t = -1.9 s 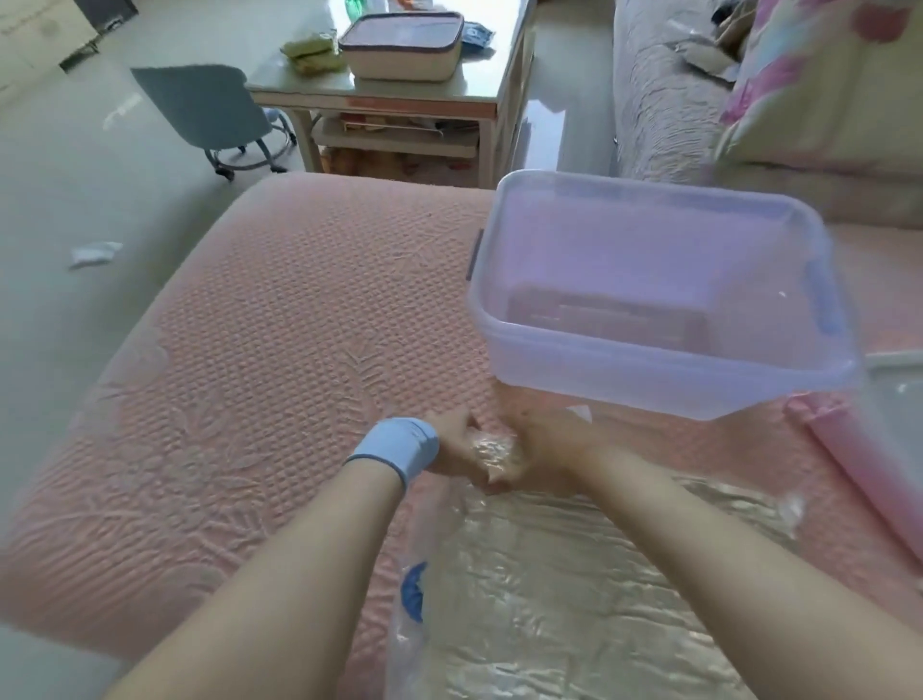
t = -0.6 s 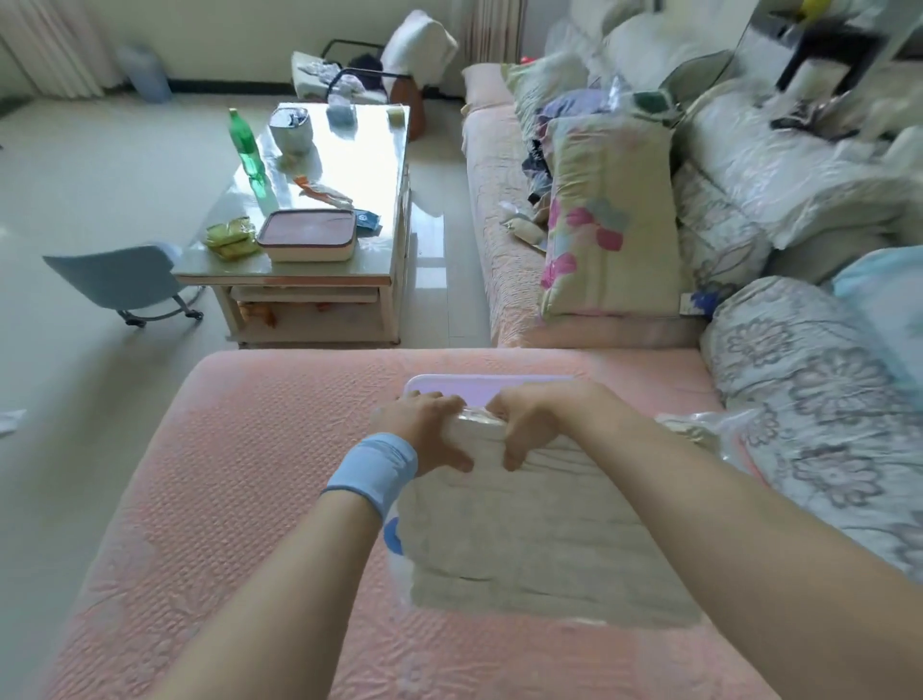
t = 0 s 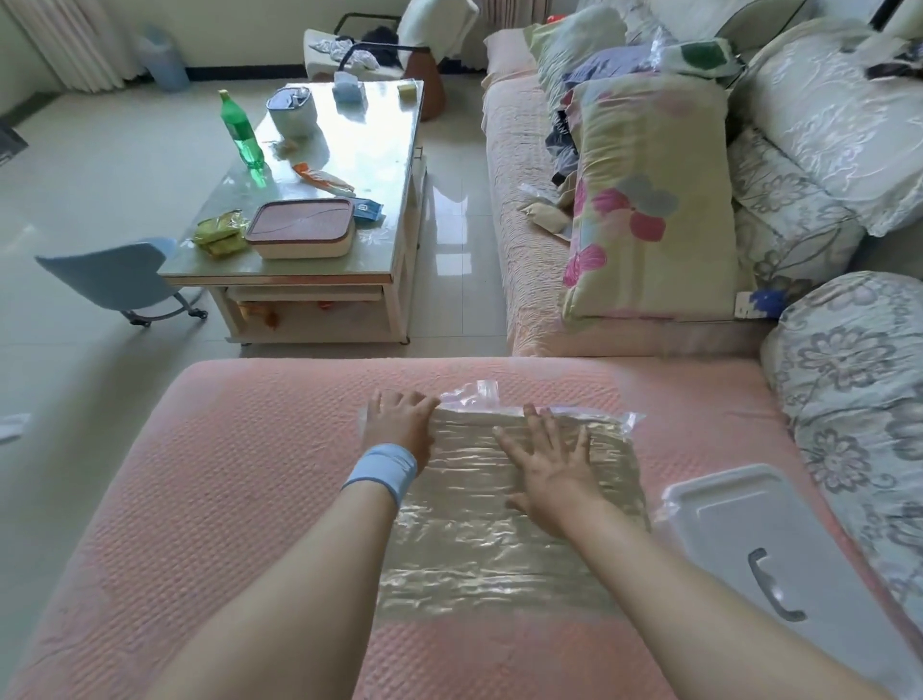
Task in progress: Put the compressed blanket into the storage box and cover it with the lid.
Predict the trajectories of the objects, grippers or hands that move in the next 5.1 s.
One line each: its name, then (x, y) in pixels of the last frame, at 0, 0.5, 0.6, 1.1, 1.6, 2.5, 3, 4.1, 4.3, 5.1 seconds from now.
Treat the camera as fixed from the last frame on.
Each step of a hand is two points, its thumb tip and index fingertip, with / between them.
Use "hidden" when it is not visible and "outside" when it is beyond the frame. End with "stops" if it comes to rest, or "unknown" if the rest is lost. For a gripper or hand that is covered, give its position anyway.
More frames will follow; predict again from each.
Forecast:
vacuum-bagged beige blanket: (505, 508) (497, 474) (496, 470) (494, 469) (490, 472) (487, 500) (488, 497) (489, 491) stops
left hand: (440, 435)/(442, 395) (490, 543)/(477, 446) (488, 539)/(475, 444) (488, 525)/(482, 430) (458, 496)/(448, 402) (452, 542)/(458, 465) (455, 543)/(454, 458) (504, 546)/(520, 458) (505, 547)/(522, 458) (713, 519)/(714, 495)
right hand: (501, 489)/(499, 419) (509, 530)/(519, 440) (506, 527)/(517, 441) (497, 520)/(508, 442) (487, 499)/(482, 424) (518, 552)/(503, 471) (504, 546)/(500, 472) (546, 541)/(542, 455) (546, 541)/(540, 455) (745, 566)/(720, 540)

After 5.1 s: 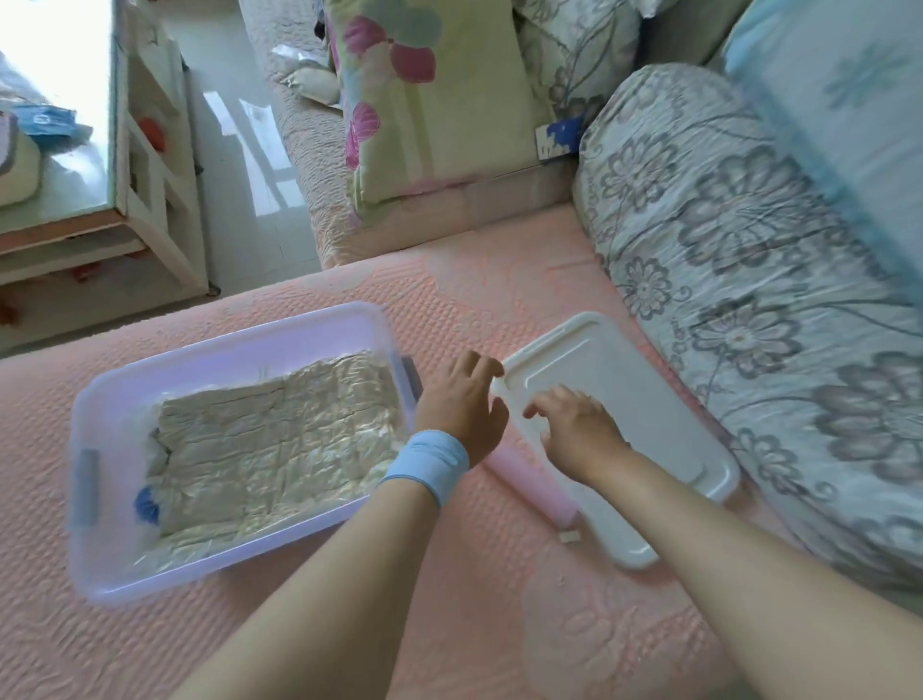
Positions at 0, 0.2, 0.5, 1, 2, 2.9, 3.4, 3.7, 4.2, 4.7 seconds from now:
white lid with gray handle: (617, 430) (617, 430) (617, 430) (617, 430) (617, 430) (617, 430) (617, 430) (609, 426) (540, 342) (277, 390)
pink hand pump: (526, 483) (526, 483) (514, 499) (497, 482) (260, 475) (291, 503) stops
small white plastic clip: (570, 537) (570, 537) (583, 536) (562, 520) (339, 444) (301, 448) (282, 450) (282, 450) (282, 450) hidden
left hand: (498, 396)/(498, 368) (530, 472)/(546, 435) (504, 502)/(522, 467) (513, 499)/(498, 469) (247, 485)/(260, 438) (327, 448)/(334, 419) (561, 466)/(568, 431) (555, 491)/(564, 451) (544, 389)/(531, 371) (285, 435)/(280, 378)
right hand: (549, 431)/(524, 412) (576, 504)/(555, 484) (593, 541)/(578, 528) (567, 520)/(564, 513) (325, 442)/(340, 435) (352, 458)/(339, 433) (572, 508)/(580, 461) (599, 528)/(594, 466) (601, 418)/(570, 396) (366, 443)/(316, 439)

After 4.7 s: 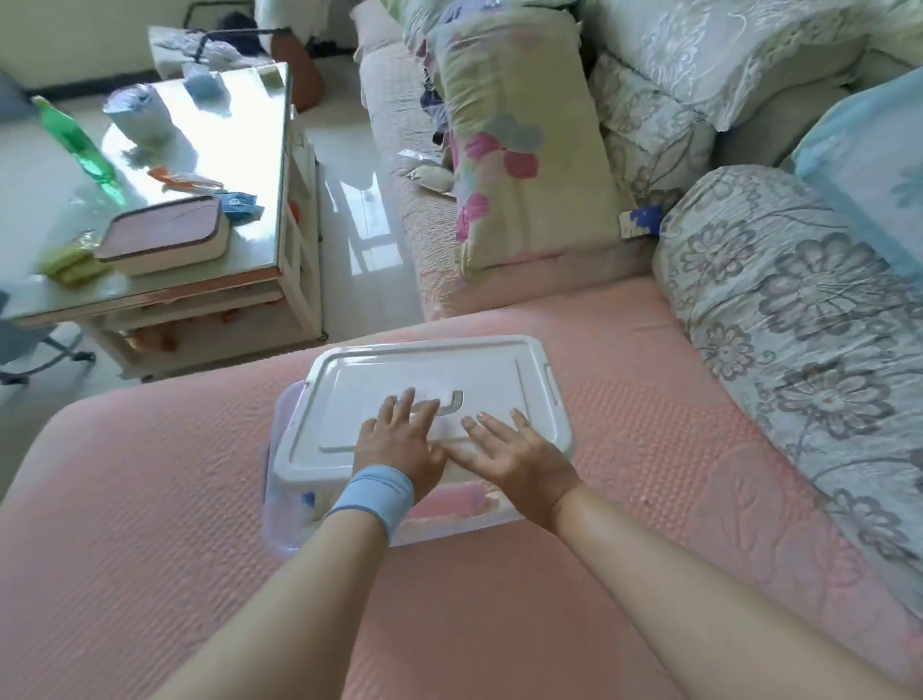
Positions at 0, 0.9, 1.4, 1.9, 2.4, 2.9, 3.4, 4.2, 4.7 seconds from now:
translucent purple storage box: (404, 469) (404, 469) (404, 469) (404, 469) (404, 469) (412, 466) (497, 439) (655, 409) (713, 389)
white lid with gray handle: (421, 407) (396, 452) (398, 454) (412, 450) (408, 450) (413, 446) (503, 414) (653, 386) (713, 363)
left hand: (440, 438)/(435, 394) (439, 487)/(447, 431) (437, 486)/(451, 433) (300, 483)/(315, 461) (254, 491)/(263, 450) (313, 480)/(300, 448) (426, 460)/(420, 433) (596, 411)/(593, 384) (688, 409)/(664, 358)
right hand: (502, 450)/(462, 444) (503, 455)/(526, 404) (533, 453)/(530, 440) (351, 507)/(346, 450) (320, 526)/(319, 462) (357, 555)/(351, 454) (435, 468)/(492, 415) (608, 459)/(668, 416) (709, 439)/(742, 393)

